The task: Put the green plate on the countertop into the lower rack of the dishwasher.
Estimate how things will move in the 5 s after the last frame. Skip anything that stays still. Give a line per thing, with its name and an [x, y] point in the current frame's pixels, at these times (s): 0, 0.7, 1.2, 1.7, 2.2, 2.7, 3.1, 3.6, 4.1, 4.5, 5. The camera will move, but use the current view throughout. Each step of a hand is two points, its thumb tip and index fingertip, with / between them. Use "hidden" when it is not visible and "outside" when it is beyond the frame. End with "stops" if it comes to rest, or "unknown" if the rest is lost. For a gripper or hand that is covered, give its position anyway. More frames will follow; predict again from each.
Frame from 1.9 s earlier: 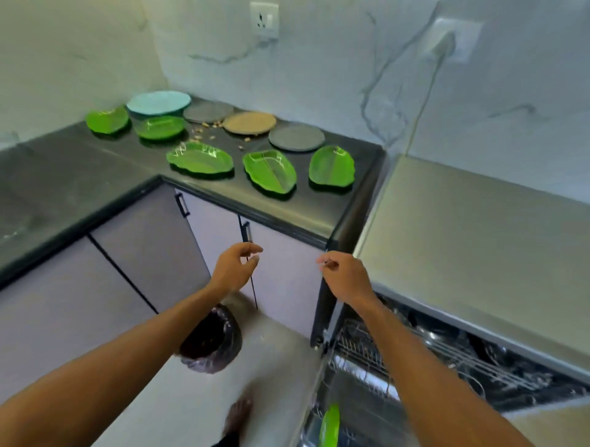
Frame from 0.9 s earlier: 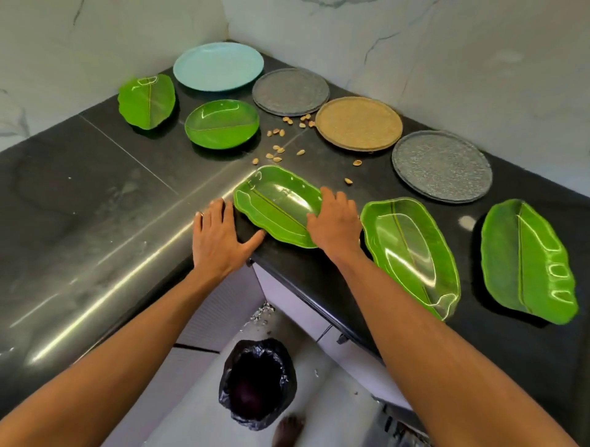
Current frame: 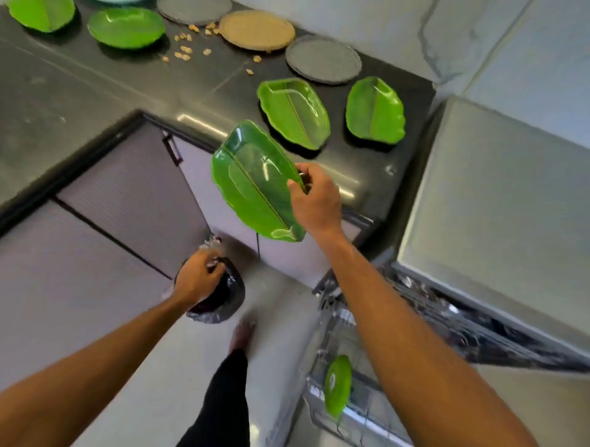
green leaf-shaped plate: [259, 182] [353, 446] [380, 436] [376, 402] [355, 377] [349, 371] stops
left hand: [223, 265]/[223, 259] outside/[340, 441] outside/[363, 441] [356, 401]/[346, 381] [356, 392]/[345, 364] [351, 391]/[344, 362] [352, 391]/[343, 362] [353, 390]/[342, 363] [343, 375]/[341, 365] [333, 314]/[337, 307] [264, 177]/[262, 169]
right hand: [288, 182]/[293, 171] [372, 435]/[364, 424] [373, 432]/[369, 442] [384, 409]/[387, 419] [360, 390]/[359, 394] [353, 378]/[353, 382] [345, 390]/[348, 391] [341, 407]/[349, 400] [365, 424]/[369, 409] [388, 355]/[381, 341] [332, 196]/[328, 185]

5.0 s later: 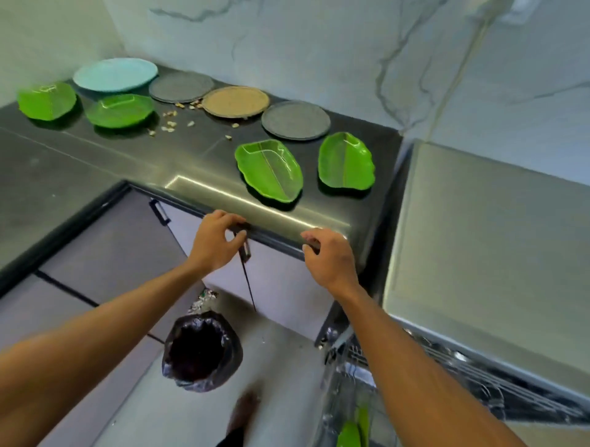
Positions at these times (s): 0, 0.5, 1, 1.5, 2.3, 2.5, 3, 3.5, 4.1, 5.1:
green leaf-shaped plate: [269, 170] [269, 170] [269, 164] [256, 171] outside outside outside outside outside outside
left hand: [242, 234]/[240, 226] [228, 176]/[220, 169] [225, 174]/[220, 168] [221, 190]/[221, 187] outside outside outside/[324, 431] [324, 446]/[323, 426] stops
right hand: [308, 248]/[304, 237] [242, 188]/[259, 181] [264, 191]/[262, 178] [281, 188]/[275, 179] outside outside outside outside outside outside

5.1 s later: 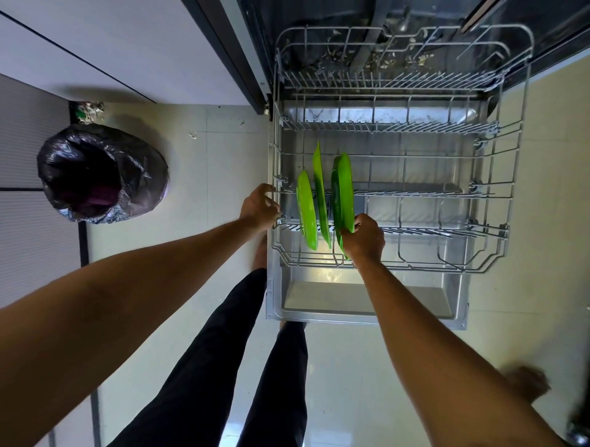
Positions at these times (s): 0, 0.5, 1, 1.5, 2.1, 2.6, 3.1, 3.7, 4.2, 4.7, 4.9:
green leaf-shaped plate: hidden hidden hidden hidden hidden hidden hidden [569, 208] [416, 216] [376, 206] [369, 208]
left hand: [273, 208]/[275, 191] [266, 203]/[271, 190] [224, 164]/[242, 153] unknown
right hand: [343, 227]/[350, 226] [356, 226]/[358, 227] [381, 200]/[372, 204] unknown

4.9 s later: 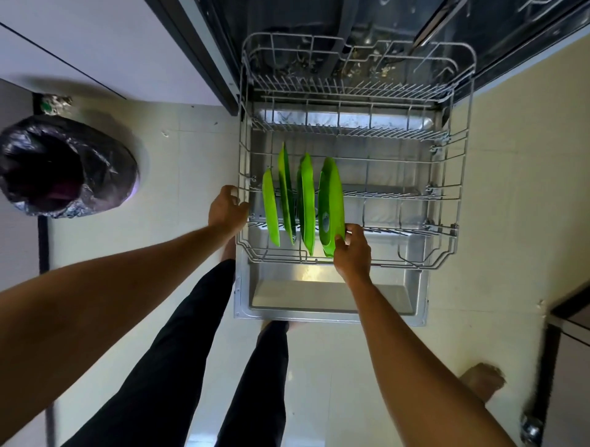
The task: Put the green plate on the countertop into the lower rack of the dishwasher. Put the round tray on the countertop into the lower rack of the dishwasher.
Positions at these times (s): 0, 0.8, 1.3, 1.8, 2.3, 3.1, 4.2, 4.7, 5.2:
green leaf-shaped plate: [331, 206] [333, 212] [328, 212] [325, 223] stops
left hand: [243, 202]/[235, 189] [248, 187]/[250, 172] [262, 206]/[270, 196] [262, 198]/[269, 191] [224, 166]/[231, 153] unknown
right hand: [339, 236]/[341, 230] [344, 227]/[348, 223] [328, 232]/[333, 225] [344, 210]/[348, 212] [327, 174]/[330, 175] unknown

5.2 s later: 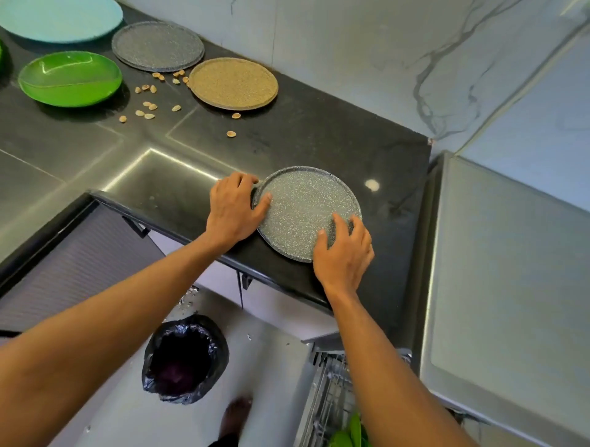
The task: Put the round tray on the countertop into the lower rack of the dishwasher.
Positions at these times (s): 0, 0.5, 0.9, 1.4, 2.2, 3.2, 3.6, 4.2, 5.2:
gray speckled round tray: [307, 213] [352, 300] outside outside outside outside outside stops
left hand: [268, 194]/[255, 185] [299, 277]/[292, 250] [316, 426]/[304, 418] outside outside outside outside [347, 408]/[356, 397] [194, 145]/[186, 134]
right hand: [323, 233]/[337, 216] [368, 317]/[414, 318] outside outside outside outside outside outside [250, 162]/[249, 148]

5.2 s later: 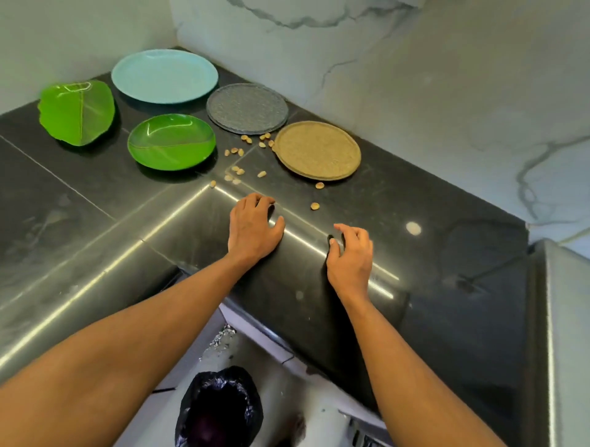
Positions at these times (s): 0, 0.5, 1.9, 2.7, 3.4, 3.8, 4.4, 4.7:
tan speckled round tray: [317, 150] [318, 147] [382, 323] outside outside outside outside outside
left hand: [280, 217]/[271, 204] [293, 185]/[278, 175] [327, 341]/[325, 322] outside outside outside outside outside
right hand: [335, 240]/[335, 226] [329, 186]/[334, 163] [406, 398]/[413, 397] outside outside outside outside outside

